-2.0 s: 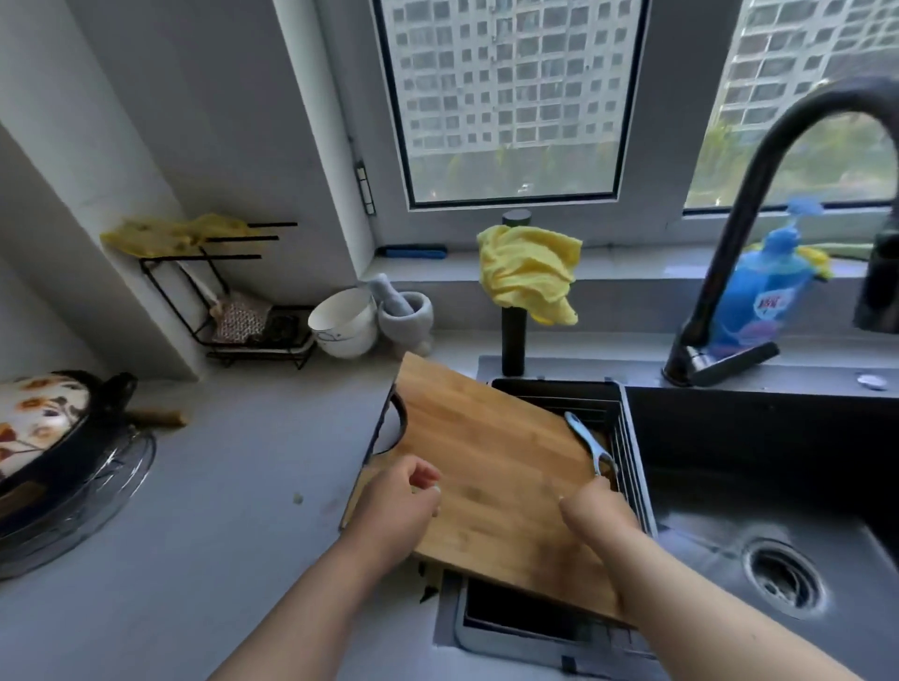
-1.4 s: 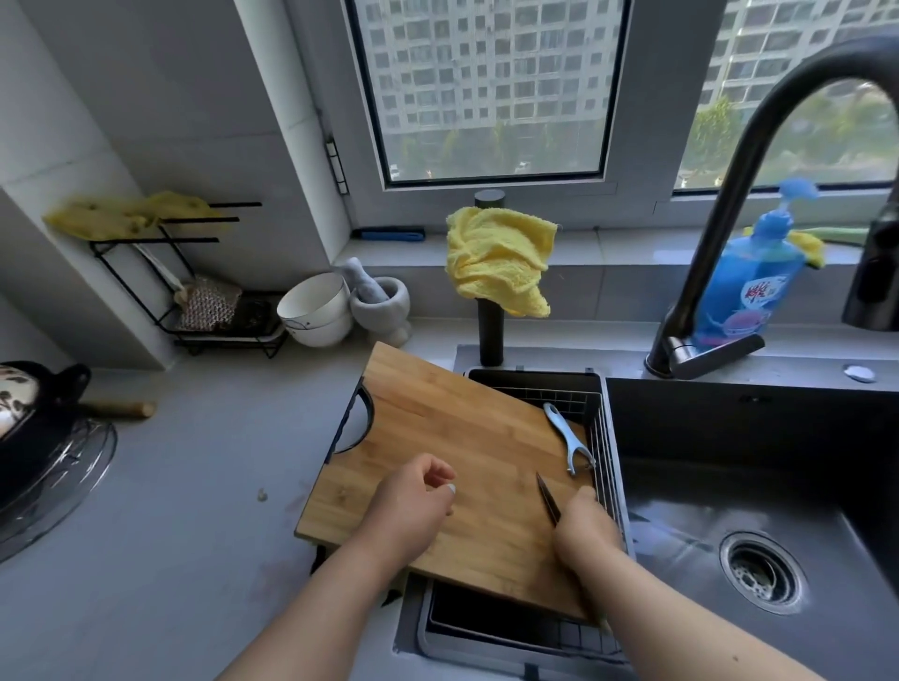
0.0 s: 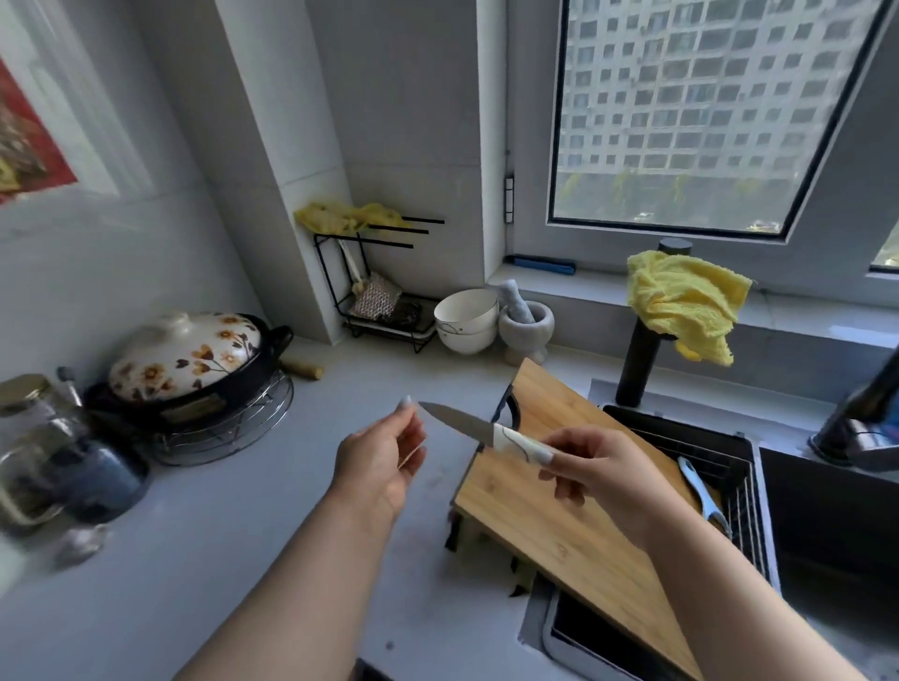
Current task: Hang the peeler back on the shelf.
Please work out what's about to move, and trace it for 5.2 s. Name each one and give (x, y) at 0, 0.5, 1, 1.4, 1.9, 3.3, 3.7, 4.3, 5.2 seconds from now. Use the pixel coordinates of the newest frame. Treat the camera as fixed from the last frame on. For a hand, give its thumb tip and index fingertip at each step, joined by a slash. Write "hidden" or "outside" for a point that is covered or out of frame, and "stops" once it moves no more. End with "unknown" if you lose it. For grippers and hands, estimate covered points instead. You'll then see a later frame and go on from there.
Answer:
small white-handled knife: (487, 433) (157, 404) outside outside outside hidden hidden hidden hidden
light blue peeler: (704, 496) (704, 496) (704, 496) (704, 496) (704, 496) (704, 496) (702, 491) (699, 484) (612, 430)
left hand: (416, 401)/(417, 411) (29, 469)/(50, 491) outside outside outside (461, 443)/(458, 412) (574, 462)/(563, 437) (615, 461)/(608, 442) (590, 448)/(585, 429)
right hand: (537, 457)/(529, 456) (205, 389)/(205, 378) outside outside outside (490, 375)/(486, 375) (682, 475)/(681, 469) (695, 504)/(702, 489) (605, 434)/(604, 438)

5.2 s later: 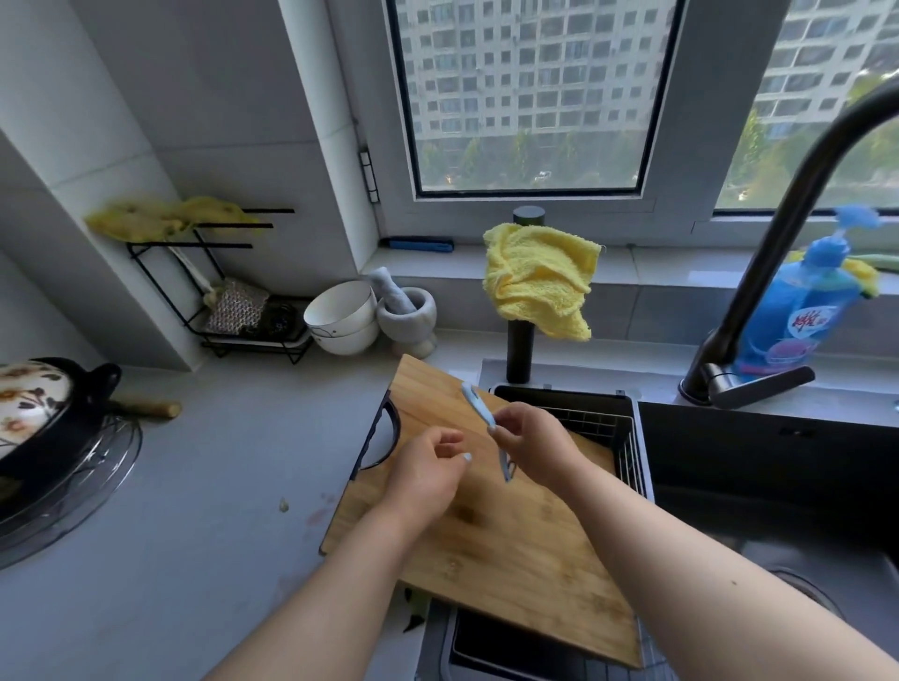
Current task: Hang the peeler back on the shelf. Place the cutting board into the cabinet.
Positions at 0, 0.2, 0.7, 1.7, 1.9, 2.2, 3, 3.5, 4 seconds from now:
light blue peeler: (490, 425) (452, 430) (323, 363) (247, 275) (220, 275) (203, 266) (211, 271) stops
wooden cutting board: (485, 508) (485, 508) (485, 508) hidden hidden hidden (477, 494) (459, 471) (450, 482)
left hand: (469, 450)/(465, 428) (443, 445)/(439, 426) (320, 403)/(345, 383) (250, 265)/(253, 276) (220, 261)/(225, 274) (197, 270)/(189, 273) (389, 414)/(396, 457) (360, 367)/(358, 411) (297, 382)/(315, 418)
right hand: (488, 428)/(488, 431) (457, 432)/(458, 432) (335, 371)/(347, 365) (263, 289)/(276, 274) (277, 295)/(285, 286) (305, 303)/(307, 299) (552, 451)/(547, 447) (599, 497)/(594, 522) (601, 472)/(600, 503)

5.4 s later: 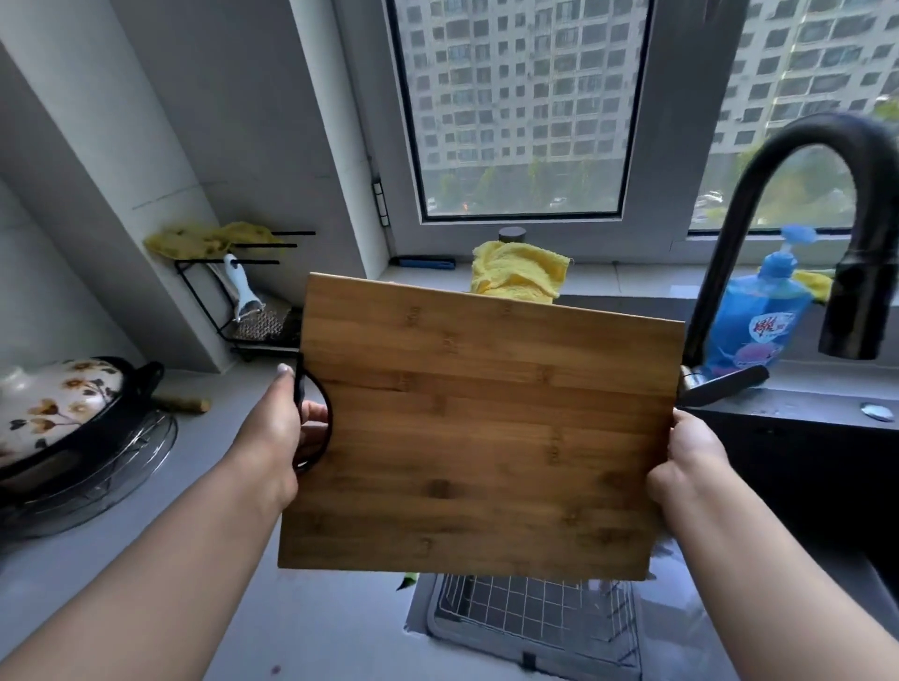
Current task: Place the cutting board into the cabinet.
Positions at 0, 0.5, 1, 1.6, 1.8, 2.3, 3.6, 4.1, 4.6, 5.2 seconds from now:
wooden cutting board: (478, 428) (505, 477) (528, 487) (533, 492) (530, 492) (530, 492) (530, 492) (530, 492) (530, 492) (558, 470)
left hand: (291, 363)/(348, 420) (315, 410)/(351, 447) (377, 418)/(380, 439) (423, 422)/(402, 438) (462, 459)/(464, 448) outside outside outside outside outside
right hand: (651, 408)/(622, 401) (691, 427)/(664, 428) (697, 453)/(697, 457) (645, 433)/(665, 438) (585, 461)/(587, 456) (376, 656)/(376, 644) outside outside (495, 595)/(506, 596) (515, 512)/(523, 513)

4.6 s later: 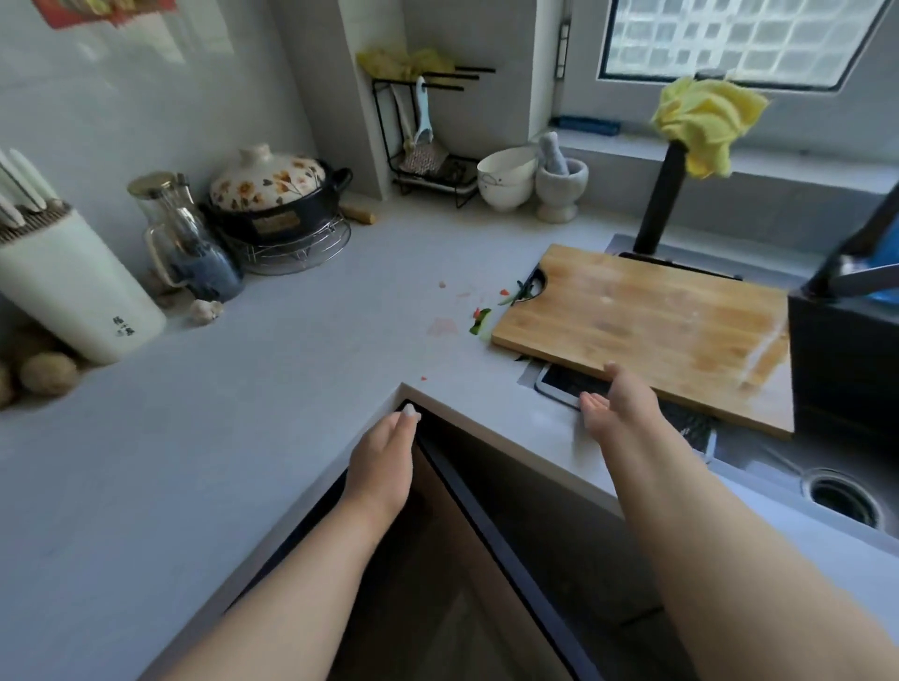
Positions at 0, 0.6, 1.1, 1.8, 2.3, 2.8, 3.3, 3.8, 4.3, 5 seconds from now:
wooden cutting board: (653, 326) (681, 304) (688, 308) (497, 499) outside outside (285, 607) (291, 562) (292, 567) (287, 551)
left hand: (405, 406)/(426, 409) (441, 376)/(462, 392) (431, 359)/(451, 371) (289, 496)/(296, 494) outside outside (248, 662)/(254, 660) (253, 599)/(252, 617) (275, 598)/(279, 606) (289, 577)/(299, 595)
right hand: (602, 366)/(604, 382) (637, 311)/(645, 312) (660, 328)/(670, 330) (606, 458)/(595, 445) (390, 580)/(413, 617) (393, 604)/(363, 626) (379, 581)/(378, 568) (349, 534)/(350, 523) (345, 539)/(342, 529) (352, 536)/(346, 532)

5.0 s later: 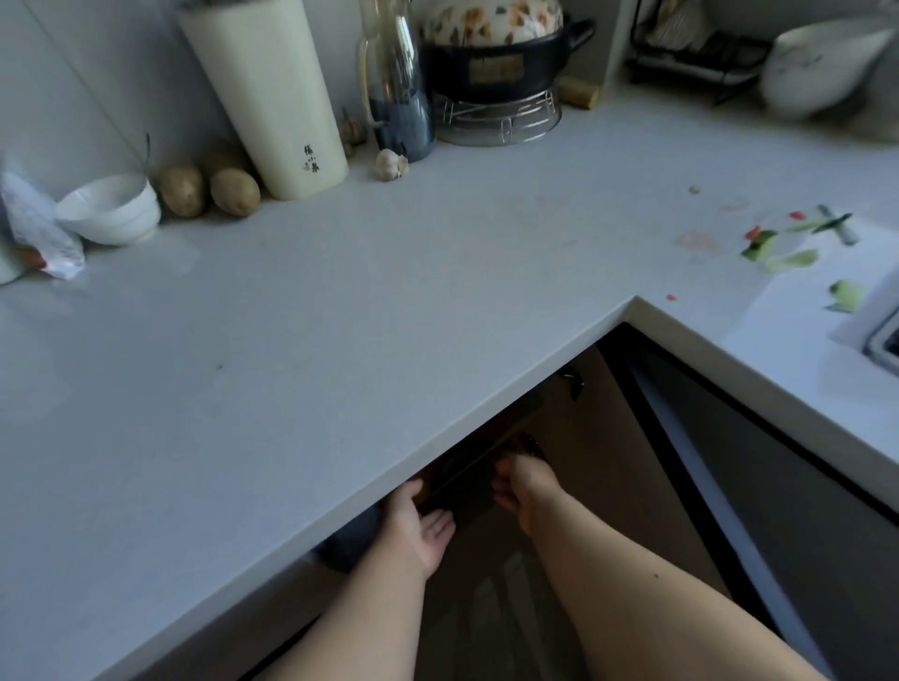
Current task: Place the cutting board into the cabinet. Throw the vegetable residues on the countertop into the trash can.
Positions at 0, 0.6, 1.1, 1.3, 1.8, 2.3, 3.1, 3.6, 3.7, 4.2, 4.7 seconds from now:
cabinet door with dark edge: (688, 491) (647, 517) (466, 570) (508, 553) hidden hidden hidden hidden hidden hidden hidden
bunch of vegetable peels and scraps: (798, 246) (798, 246) (798, 246) (798, 246) (798, 246) (816, 226) (781, 254) (735, 199) (753, 197) (707, 206) (695, 200)
left hand: (428, 483)/(426, 505) (428, 475)/(455, 492) (435, 412)/(475, 433) (527, 364)/(560, 390) (754, 246)/(754, 247) (773, 241)/(758, 241) (780, 247)/(757, 254) (729, 181)/(760, 185) (741, 158)/(783, 178) (702, 166)/(745, 177) (676, 162)/(732, 163)
right hand: (501, 465)/(492, 458) (744, 532)/(754, 557) (549, 503)/(540, 533) (655, 418)/(637, 419) (849, 296)/(855, 268) (872, 240)/(854, 237) (796, 222)/(812, 224) (824, 156)/(822, 137) (796, 164)/(775, 145) (847, 229)/(834, 224) (748, 145)/(747, 152)

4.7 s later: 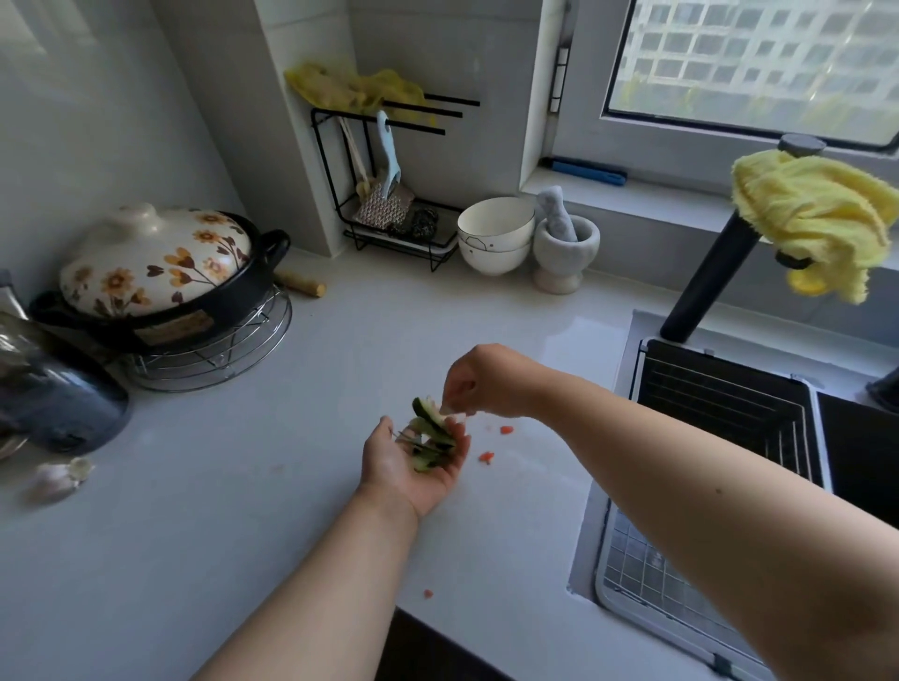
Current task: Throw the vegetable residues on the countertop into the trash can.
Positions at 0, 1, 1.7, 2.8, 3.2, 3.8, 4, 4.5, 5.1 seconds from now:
bunch of vegetable peels and scraps: (428, 435) (400, 427) (429, 422) (391, 453) (443, 443) (708, 511) (883, 615) outside outside
left hand: (396, 413)/(443, 410) (371, 407)/(408, 397) (398, 401)/(445, 390) (361, 433)/(413, 427) (411, 419)/(465, 410) (661, 462)/(762, 504) (820, 542)/outside outside outside
right hand: (446, 405)/(450, 405) (420, 405)/(394, 390) (468, 409)/(435, 391) (483, 453)/(477, 453) (461, 424)/(439, 421) (787, 460)/(777, 460) outside outside outside

